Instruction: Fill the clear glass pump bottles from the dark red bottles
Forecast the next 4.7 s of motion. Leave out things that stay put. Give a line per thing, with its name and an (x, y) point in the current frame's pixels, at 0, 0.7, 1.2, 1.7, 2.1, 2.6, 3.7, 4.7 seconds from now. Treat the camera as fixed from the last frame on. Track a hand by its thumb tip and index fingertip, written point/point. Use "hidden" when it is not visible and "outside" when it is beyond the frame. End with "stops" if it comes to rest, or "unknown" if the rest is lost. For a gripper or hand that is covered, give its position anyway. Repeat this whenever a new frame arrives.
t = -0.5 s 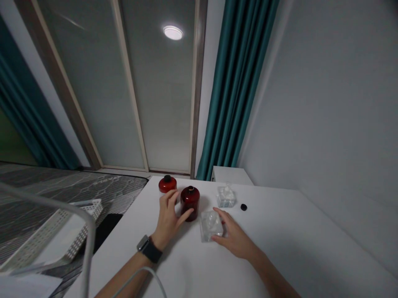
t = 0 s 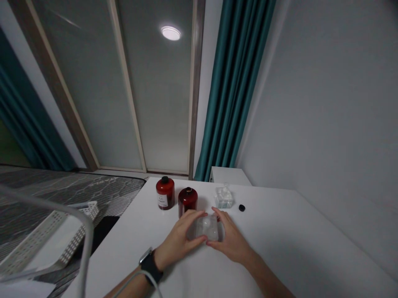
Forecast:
left hand: (203, 235)/(206, 213) (205, 231)/(208, 220) (207, 235)/(206, 219) (205, 240)/(207, 217) (206, 244)/(208, 219) (204, 244)/(204, 219) (204, 242)/(209, 222) (204, 242)/(209, 221)
right hand: (208, 244)/(210, 210) (207, 248)/(211, 207) (206, 247)/(213, 206) (211, 233)/(217, 200) (219, 226)/(219, 202) (216, 228)/(219, 200) (213, 232)/(216, 203) (211, 232)/(214, 203)

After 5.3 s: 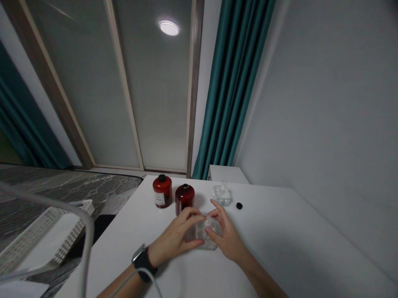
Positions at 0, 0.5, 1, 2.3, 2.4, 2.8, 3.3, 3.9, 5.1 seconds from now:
translucent white pump head with tube: (210, 222) (209, 222) (213, 215) (223, 213) (224, 212) (225, 212) (226, 211) (223, 212) (221, 224)
right hand: (207, 229)/(210, 202) (207, 228)/(207, 206) (213, 220)/(209, 208) (224, 212)/(222, 203) (222, 214)/(221, 203) (222, 215)/(222, 202) (224, 213)/(224, 200) (225, 208)/(222, 199) (220, 229)/(217, 222)

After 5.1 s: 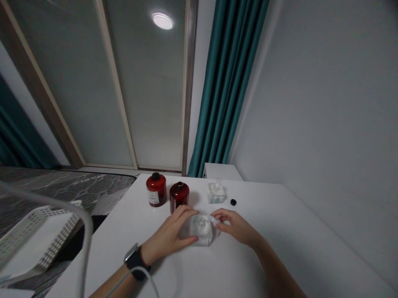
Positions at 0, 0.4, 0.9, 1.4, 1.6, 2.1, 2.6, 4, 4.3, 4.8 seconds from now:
dark red bottle without cap: (179, 196) (179, 196) (179, 196) (179, 196) (179, 196) (179, 196) (179, 196) (179, 202) (179, 209) (182, 220)
translucent white pump head with tube: (215, 221) (231, 204) (240, 202) (240, 202) (240, 202) (238, 202) hidden (237, 206) stops
left hand: (193, 237)/(200, 215) (193, 235)/(199, 215) (193, 234)/(199, 215) (193, 234)/(199, 215) (193, 233)/(199, 215) (193, 233)/(199, 215) (193, 235)/(199, 215) (180, 203)/(178, 184) (182, 211)/(179, 192) (190, 231)/(183, 202)
right hand: (214, 225)/(211, 219) (230, 208)/(228, 200) (238, 208)/(238, 197) (238, 206)/(237, 195) (237, 206)/(236, 196) (237, 207)/(237, 195) (225, 209)/(220, 199) (200, 243)/(197, 214) (200, 242)/(198, 215) (201, 236)/(204, 211)

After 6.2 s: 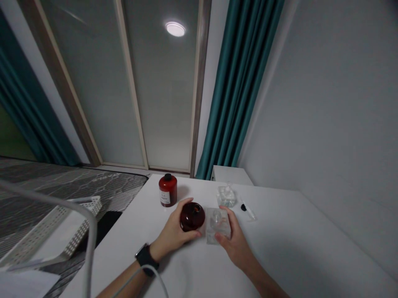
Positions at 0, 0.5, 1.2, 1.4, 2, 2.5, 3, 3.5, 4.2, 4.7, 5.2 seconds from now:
square clear glass bottle: (218, 225) (215, 226) (218, 224) (217, 225) (219, 226) (220, 226) (221, 225) (221, 222) (220, 219) (219, 216) (219, 214)
left hand: (199, 232)/(193, 201) (197, 233)/(192, 202) (196, 230)/(195, 198) (195, 232)/(196, 198) (194, 232)/(199, 206) (195, 232)/(200, 207) (197, 232)/(200, 207) (196, 231)/(198, 206) (197, 229)/(197, 205) stops
right hand: (214, 232)/(220, 209) (210, 235)/(219, 213) (213, 233)/(222, 204) (213, 234)/(222, 203) (215, 236)/(222, 202) (215, 236)/(219, 204) (217, 235)/(221, 204) (215, 233)/(218, 200) (213, 230)/(216, 195) (212, 228)/(213, 192) (212, 226)/(211, 191)

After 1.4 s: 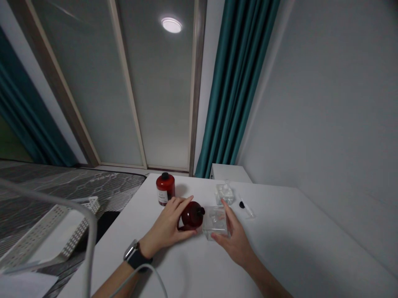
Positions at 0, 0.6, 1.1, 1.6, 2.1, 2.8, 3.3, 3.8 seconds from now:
square clear glass bottle: (216, 223) (218, 224) (218, 224) (219, 223) (219, 220) (218, 216) (217, 214) (217, 212)
left hand: (194, 230)/(194, 197) (193, 230)/(198, 204) (193, 230)/(198, 205) (195, 230)/(198, 205) (194, 229)/(196, 204) (196, 228)/(195, 203) stops
right hand: (211, 232)/(221, 200) (213, 234)/(220, 200) (213, 233)/(218, 202) (215, 232)/(219, 202) (213, 231)/(217, 198) (212, 227)/(214, 193) (210, 225)/(211, 190) (210, 224)/(209, 189)

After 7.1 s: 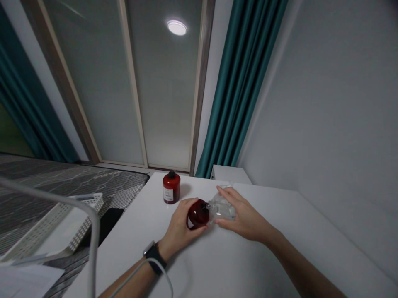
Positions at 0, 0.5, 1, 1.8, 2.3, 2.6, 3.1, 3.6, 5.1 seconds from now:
right hand: (216, 220)/(213, 187) (217, 219)/(213, 187) (218, 220)/(213, 187) (218, 220)/(213, 190) (220, 219)/(217, 196) stops

